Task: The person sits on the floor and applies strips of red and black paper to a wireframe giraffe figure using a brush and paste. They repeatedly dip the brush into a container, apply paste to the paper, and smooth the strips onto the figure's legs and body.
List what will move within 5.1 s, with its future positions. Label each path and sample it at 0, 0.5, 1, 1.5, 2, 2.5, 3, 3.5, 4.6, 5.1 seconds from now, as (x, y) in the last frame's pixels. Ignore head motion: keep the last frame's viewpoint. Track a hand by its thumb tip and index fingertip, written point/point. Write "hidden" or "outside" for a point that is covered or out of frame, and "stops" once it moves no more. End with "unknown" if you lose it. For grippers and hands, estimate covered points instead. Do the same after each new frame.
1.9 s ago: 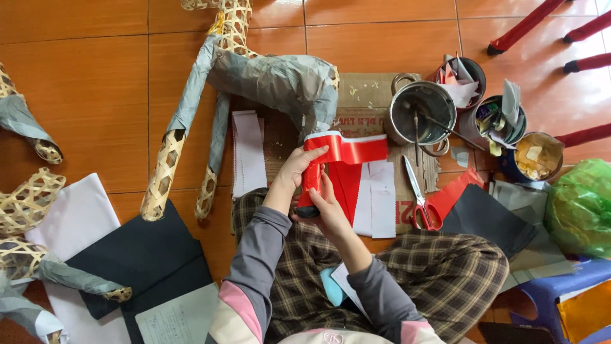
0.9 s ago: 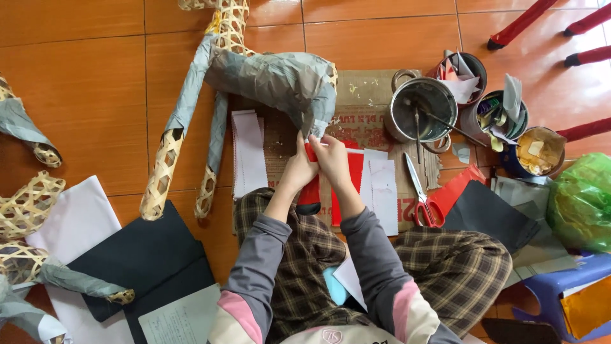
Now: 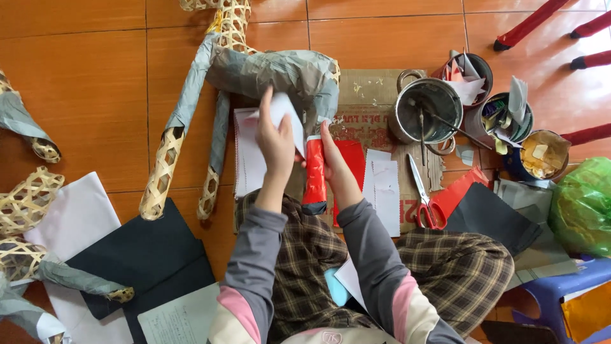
woven bamboo giraffe figure covered in grey paper: (269, 75) (270, 76) (268, 78) (271, 77) (276, 82) (281, 81) (277, 78) (278, 75) (274, 78) (278, 75)
red paper strip with white back: (288, 119) (347, 120) (340, 129) (328, 142) (341, 148) (326, 143) (314, 137) (315, 124) (311, 116) (314, 116)
thin paste brush: (422, 137) (422, 137) (422, 137) (422, 137) (422, 137) (422, 137) (422, 137) (422, 137) (396, 143) (326, 130)
left hand: (291, 116)/(272, 90) (327, 124)/(306, 108) (325, 137)/(320, 140) (334, 155)/(322, 150) (333, 156)/(308, 129) (334, 159)/(312, 127) (337, 160)/(309, 124) (300, 107)/(304, 101) (303, 106)/(304, 97) (289, 111)/(307, 104)
right hand: (325, 118)/(306, 140) (341, 128)/(339, 132) (312, 185)/(330, 169) (312, 179)/(326, 166) (353, 150)/(354, 158) (318, 131)/(328, 129) (322, 116)/(321, 127) (326, 114)/(322, 124) (401, 151)/(394, 143) (358, 163)/(342, 145)

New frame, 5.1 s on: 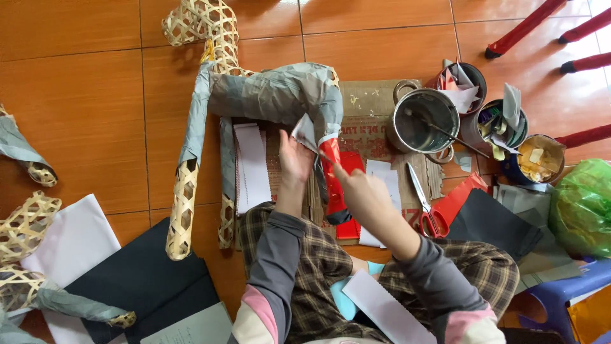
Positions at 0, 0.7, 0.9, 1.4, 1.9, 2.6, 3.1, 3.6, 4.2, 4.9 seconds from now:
woven bamboo giraffe figure covered in grey paper: (269, 96) (272, 92) (272, 93) (270, 92) (264, 97) (263, 102) (265, 101) (270, 99) (272, 92) (325, 72)
red paper strip with white back: (307, 134) (312, 136) (311, 133) (310, 131) (309, 132) (310, 143) (317, 137) (322, 134) (320, 130) (369, 103)
thin paste brush: (320, 153) (324, 148) (330, 178) (431, 146) (420, 152) stops
small black paper piece: (489, 220) (489, 220) (489, 220) (489, 220) (489, 220) (489, 220) (489, 220) (489, 220) (489, 220) (508, 220)
left hand: (282, 131)/(300, 122) (299, 133)/(306, 120) (298, 133)/(305, 117) (304, 128)/(305, 116) (306, 126)/(303, 112) (336, 135)/(347, 106) (343, 195)/(337, 188) (347, 195)/(344, 189) (166, 262)/(163, 234) (274, 220)/(264, 198)
right hand: (353, 183)/(337, 165) (340, 180)/(332, 158) (345, 206)/(336, 185) (421, 164)/(425, 156) (329, 191)/(336, 170) (318, 194)/(329, 171) (309, 135)/(305, 128) (326, 121)/(321, 100) (345, 202)/(338, 176) (530, 222)/(529, 228)

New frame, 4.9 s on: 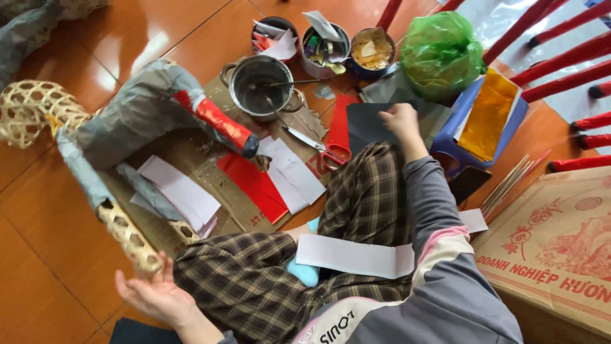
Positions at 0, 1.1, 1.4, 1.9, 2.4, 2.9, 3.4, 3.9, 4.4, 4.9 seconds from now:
woven bamboo giraffe figure covered in grey paper: (129, 117) (126, 131) (126, 131) (126, 131) (126, 131) (126, 131) (121, 137) (132, 132) stops
small black paper piece: (374, 124) (365, 131) (246, 211) (193, 269) (188, 273) (180, 267) (137, 272) (147, 264) (167, 247) (173, 248)
left hand: (139, 277)/(125, 265) (225, 246)/(225, 239) (239, 265)/(264, 232) (163, 294)/(172, 281) (160, 290)/(169, 280) (152, 288)/(162, 278) (123, 300)/(149, 265) (150, 265)/(155, 258) (137, 242)/(142, 239) (137, 236)/(127, 237)
right hand: (383, 116)/(386, 121) (383, 141)/(377, 126) (283, 210)/(274, 192) (217, 254)/(210, 232) (207, 260)/(181, 240) (186, 241)/(176, 228) (138, 265)/(139, 259) (140, 256)/(139, 248) (134, 248)/(135, 236) (136, 239)/(133, 236)

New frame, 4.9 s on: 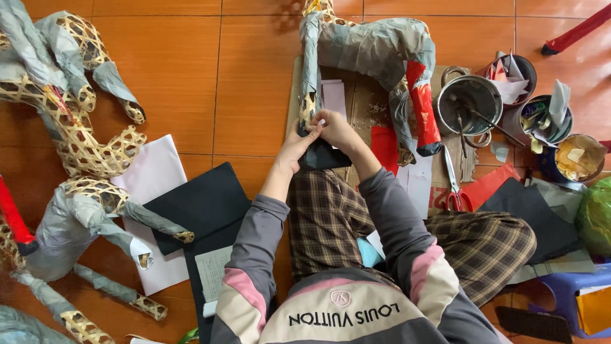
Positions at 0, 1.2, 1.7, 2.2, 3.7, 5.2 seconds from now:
small black paper piece: (323, 155) (315, 149) (311, 149) (312, 150) (316, 149) (318, 157)
long red paper strip with white back: outside outside outside outside (464, 157) (318, 141)
left hand: (327, 127)/(308, 120) (324, 122)/(320, 124) (321, 124)/(316, 131) (321, 125)/(319, 135) (315, 120)/(318, 127) (305, 126)/(304, 131)
right hand: (314, 127)/(312, 122) (321, 132)/(316, 121) (376, 181)/(371, 170) (404, 259)/(408, 236) (466, 111)/(470, 108) (329, 148)/(321, 136)

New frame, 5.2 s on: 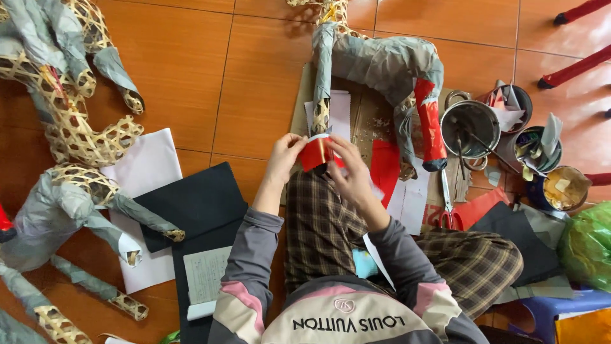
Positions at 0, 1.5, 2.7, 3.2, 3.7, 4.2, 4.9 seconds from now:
woven bamboo giraffe figure covered in grey paper: (374, 64) (375, 67) (373, 90) (376, 87) stops
small black paper piece: (321, 169) hidden (313, 203) stops
long red paper strip with white back: (320, 153) (346, 157) (273, 132) (295, 129) (328, 127) (364, 152) (369, 165)
left hand: (309, 137)/(307, 142) (321, 149)/(309, 139) (269, 146)/(260, 150) (296, 140)/(271, 128) (328, 158)/(317, 141) (330, 171)/(312, 151) (335, 174)/(309, 145)
right hand: (333, 162)/(326, 149) (326, 139)/(320, 140) (309, 160)/(306, 163) (310, 157)/(310, 156) (330, 164)/(327, 166) (397, 171)/(392, 173) (312, 150)/(312, 152)

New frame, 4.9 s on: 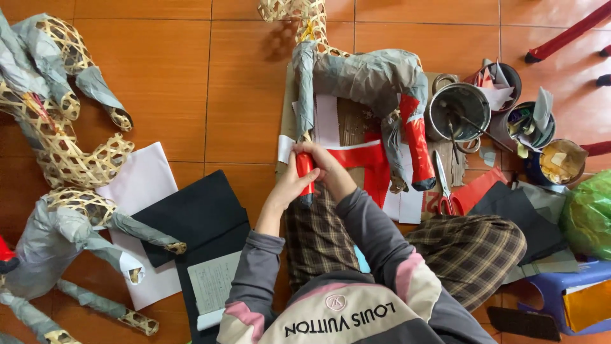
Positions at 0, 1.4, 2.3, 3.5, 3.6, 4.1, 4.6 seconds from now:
long red paper strip with white back: (351, 156) (334, 135) (352, 140) (345, 98) (341, 103) (331, 126) (290, 119)
left hand: (320, 169)/(293, 142) (318, 150)/(292, 128) (311, 148)/(301, 126) (306, 115)/(296, 110) (314, 121)/(304, 117) (319, 133)/(298, 115) (320, 135)/(293, 102)
right hand: (298, 147)/(299, 148) (368, 142)/(361, 145) (290, 129)/(297, 137) (318, 114)/(317, 120) (319, 116)/(318, 122) (315, 122)/(313, 121) (301, 101)/(302, 111)

